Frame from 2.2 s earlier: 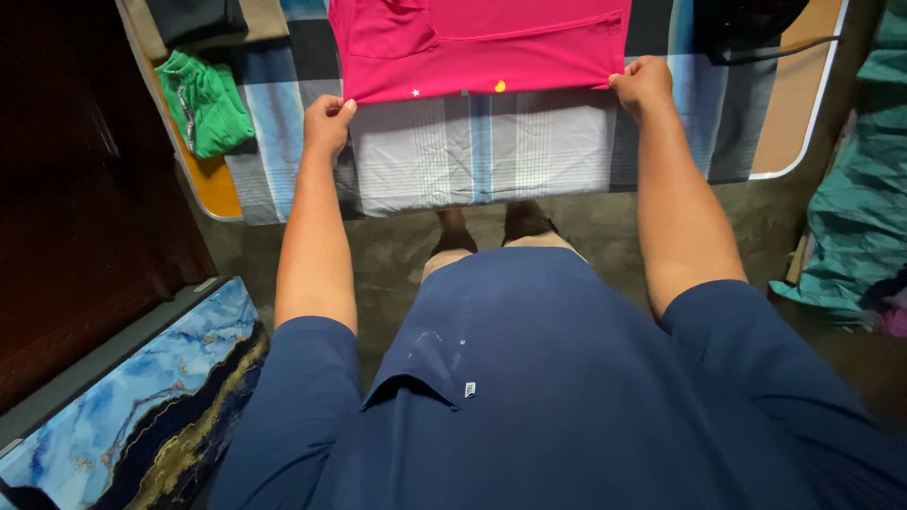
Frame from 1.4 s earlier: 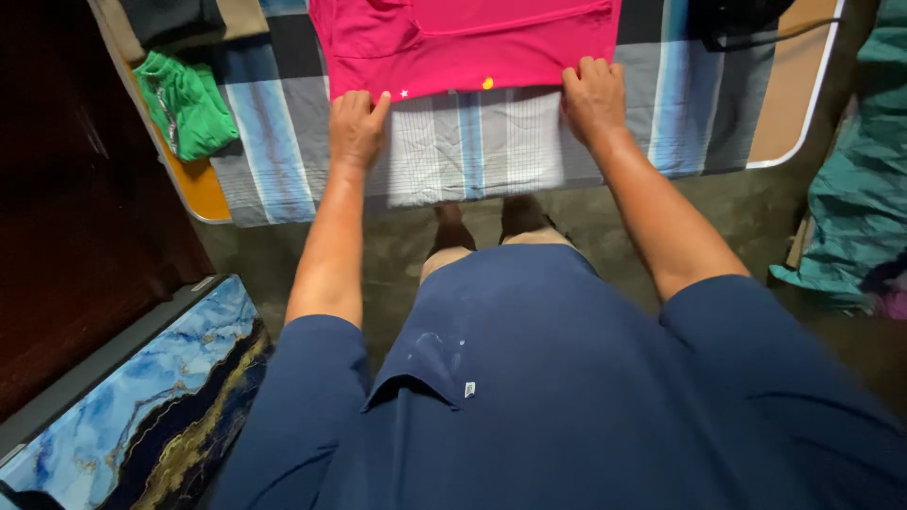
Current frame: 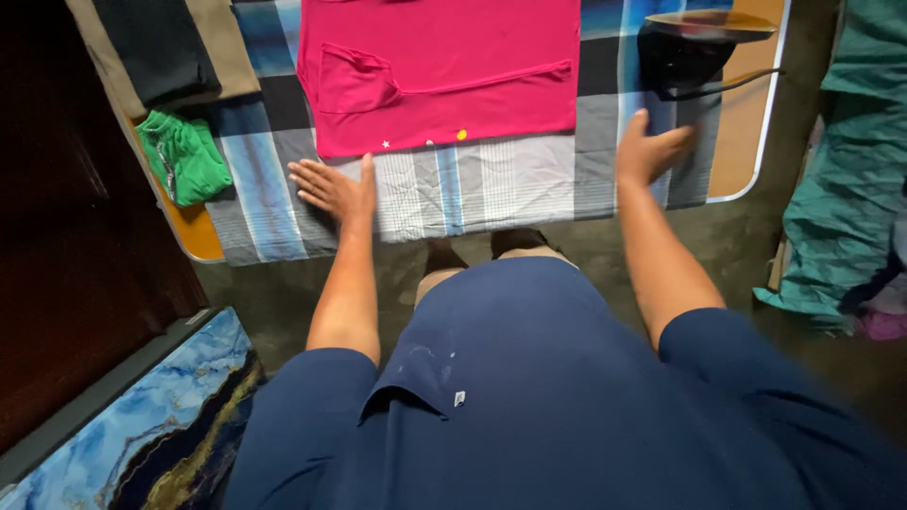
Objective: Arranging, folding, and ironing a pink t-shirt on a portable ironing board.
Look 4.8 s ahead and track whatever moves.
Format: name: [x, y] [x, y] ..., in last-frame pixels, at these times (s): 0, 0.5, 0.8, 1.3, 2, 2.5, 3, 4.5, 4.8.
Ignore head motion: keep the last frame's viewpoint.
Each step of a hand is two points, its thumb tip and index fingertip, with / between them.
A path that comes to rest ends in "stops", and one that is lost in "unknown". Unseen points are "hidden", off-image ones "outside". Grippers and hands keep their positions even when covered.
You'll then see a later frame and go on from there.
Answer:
black and silver clothes iron: [690, 51] [697, 19] [572, 71] [433, 143] [506, 136] [552, 116] [467, 142] [409, 136] [414, 147]
left hand: [371, 156]/[299, 160] [366, 191]/[313, 187] [371, 177]/[324, 157] [361, 163]/[315, 138] [357, 168]/[310, 140] [361, 170]/[311, 140] [365, 171]/[313, 144] [344, 194]/[302, 169] [332, 200]/[288, 179]
right hand: [633, 110]/[685, 107] [689, 46]/[694, 44] [560, 81]/[584, 72] [398, 162]/[431, 154] [472, 146]/[504, 145] [519, 122]/[555, 124] [442, 166]/[470, 153] [378, 153]/[403, 142] [383, 166]/[408, 156]

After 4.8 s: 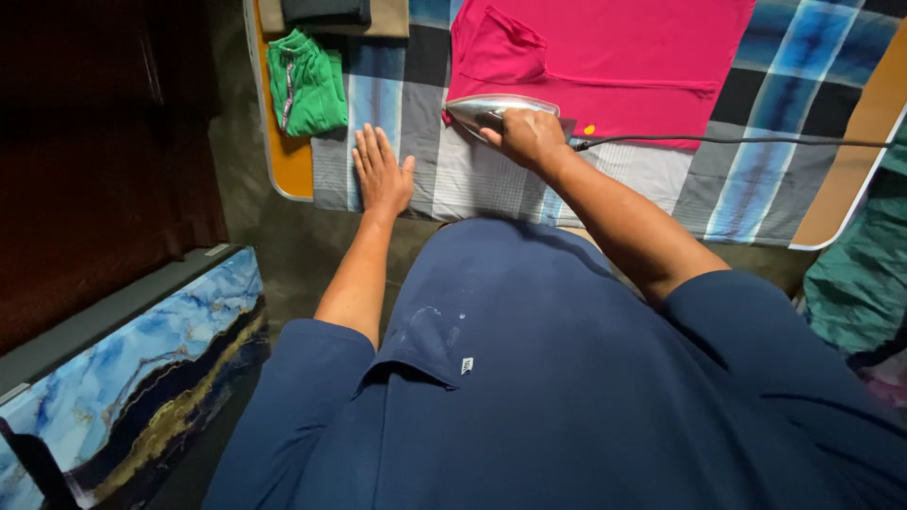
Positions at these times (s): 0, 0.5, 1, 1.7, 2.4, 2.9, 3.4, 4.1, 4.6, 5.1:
black and silver clothes iron: [506, 120] [520, 94] [522, 57] [526, 16] [509, 50] [528, 25] [554, 139] [685, 159] [747, 155] [846, 78]
left hand: [413, 158]/[375, 127] [421, 139]/[381, 107] [478, 153]/[466, 106] [473, 154]/[461, 106] [469, 155]/[458, 106] [467, 159]/[450, 106] [456, 132]/[416, 94] [514, 146]/[490, 101] [527, 129]/[502, 87] [533, 84]/[534, 39]
right hand: [483, 131]/[509, 126] [499, 99]/[526, 96] [506, 52]/[533, 55] [512, 1]/[538, 13] [491, 47]/[518, 49] [505, 18]/[538, 17] [533, 150]/[559, 147] [670, 153]/[698, 161] [752, 143]/[766, 154] [861, 68]/[864, 70]

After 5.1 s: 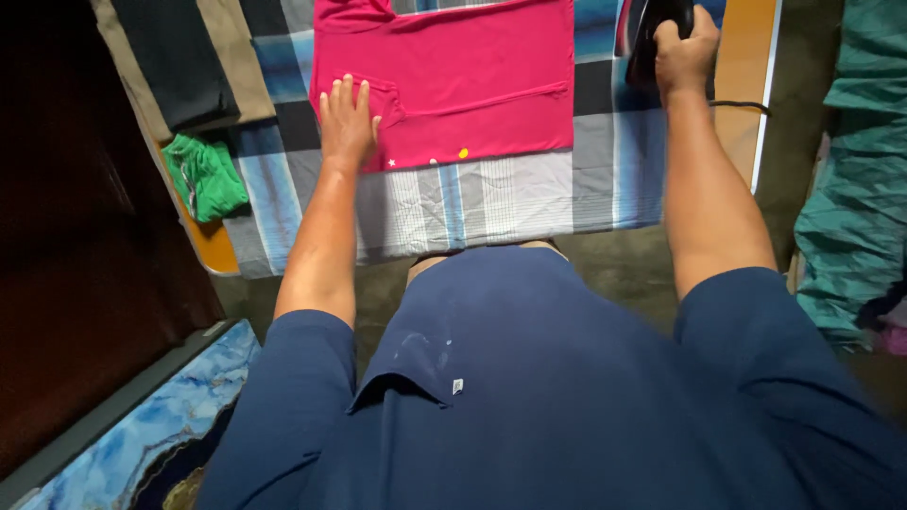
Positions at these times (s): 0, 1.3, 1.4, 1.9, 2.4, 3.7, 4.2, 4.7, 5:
pink t-shirt: [446, 88] [402, 95] [400, 95] [458, 31] stops
black and silver clothes iron: [655, 40] [632, 80] [636, 80] [611, 48] [402, 119] [394, 132] [416, 142] outside outside
left hand: [379, 119]/[362, 80] [351, 183]/[337, 150] [351, 181]/[332, 145] [354, 174]/[325, 129] [354, 180]/[324, 143] [337, 200]/[314, 162] [326, 180]/[305, 151] [378, 123]/[360, 85] [425, 98]/[398, 56]
right hand: [663, 27]/[667, 27] [609, 102]/[635, 83] [610, 102]/[635, 82] [599, 62]/[613, 41] [388, 132]/[410, 102] [382, 141]/[396, 134] [406, 156]/[422, 135] [598, 18]/[610, 3] outside

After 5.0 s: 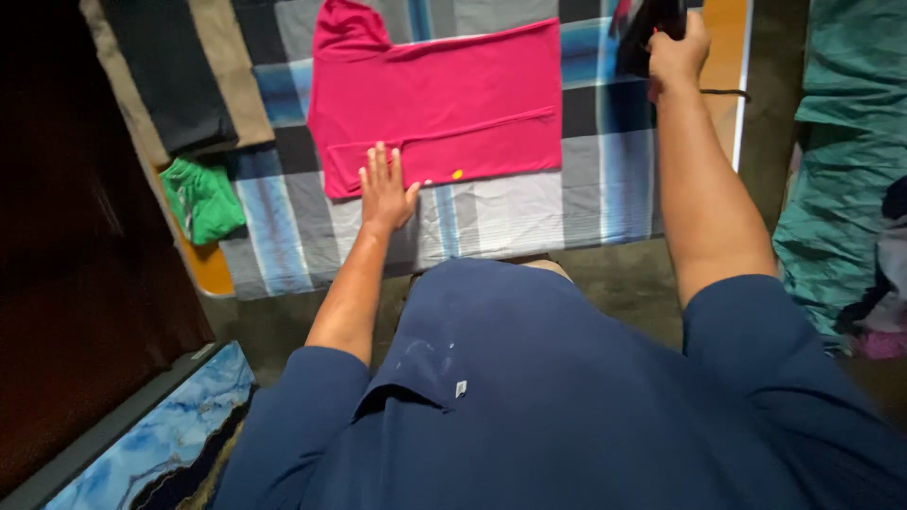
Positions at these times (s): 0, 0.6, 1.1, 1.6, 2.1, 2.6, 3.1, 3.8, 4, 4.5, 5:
pink t-shirt: [439, 113] [439, 113] [439, 113] [471, 74] [466, 116] [459, 142] [463, 139] [459, 144] [464, 144] [469, 157] [467, 149]
black and silver clothes iron: [649, 31] [669, 24] [702, 22] stops
left hand: [418, 183]/[392, 148] [417, 149]/[392, 125] [376, 27]/[352, 10] [360, 24]/[344, 12] [361, 100]/[355, 93] [362, 142]/[351, 129] [375, 134]/[351, 112] [343, 143]/[337, 144] [353, 121]/[336, 129] [348, 133]/[344, 129] [394, 142]/[378, 137]
right hand: [654, 32]/[664, 15] [658, 48]/[676, 27] [617, 33]/[622, 19] outside [575, 70]/[574, 66] [573, 120]/[568, 110] [568, 129]/[576, 116] [568, 126]/[575, 115] [567, 113]/[581, 105] [576, 98]/[583, 107] [586, 94]/[594, 111]

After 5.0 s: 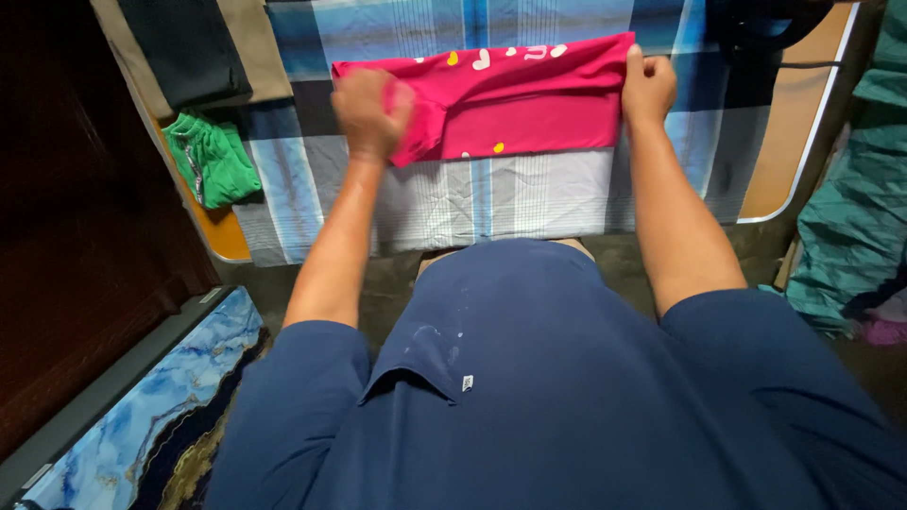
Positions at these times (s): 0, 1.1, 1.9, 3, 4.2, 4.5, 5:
pink t-shirt: [488, 103] [490, 103] [491, 95] [490, 90] [484, 98] [494, 106] [522, 109]
left hand: [404, 90]/[386, 83] [372, 76]/[355, 77] [363, 65]/[351, 70] [406, 123]/[395, 112] [361, 64]/[349, 48] [453, 108]/[443, 65] [508, 133]/[490, 62]
right hand: [634, 46]/[639, 68] [613, 56]/[631, 49] [440, 139]/[446, 124] [436, 127]/[454, 117] [543, 79]/[595, 29] [522, 105]/[553, 48] [648, 98]/[667, 90]

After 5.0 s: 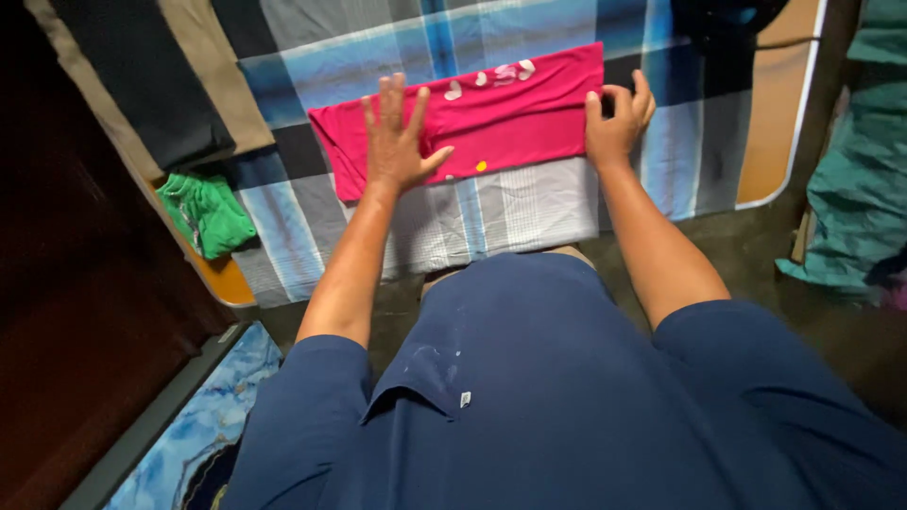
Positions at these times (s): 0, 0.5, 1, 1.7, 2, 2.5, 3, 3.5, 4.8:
black and silver clothes iron: [728, 20] [728, 20] [728, 20] [728, 20] outside [576, 47] [469, 98] [502, 93] [626, 86]
left hand: [452, 151]/[419, 86] [523, 136]/[521, 82] [518, 142]/[527, 102] [464, 117]/[443, 80] [418, 127]/[361, 102] [421, 143]/[346, 102] [424, 154]/[344, 105] [424, 157]/[342, 105] [330, 130]/[324, 134]
right hand: [588, 96]/[606, 86] [599, 98]/[605, 107] [588, 86]/[611, 63] [676, 52]/[739, 36] [721, 10]/outside [569, 57]/[598, 29] [450, 113]/[467, 88] [484, 106]/[503, 85] [603, 89]/[635, 75]

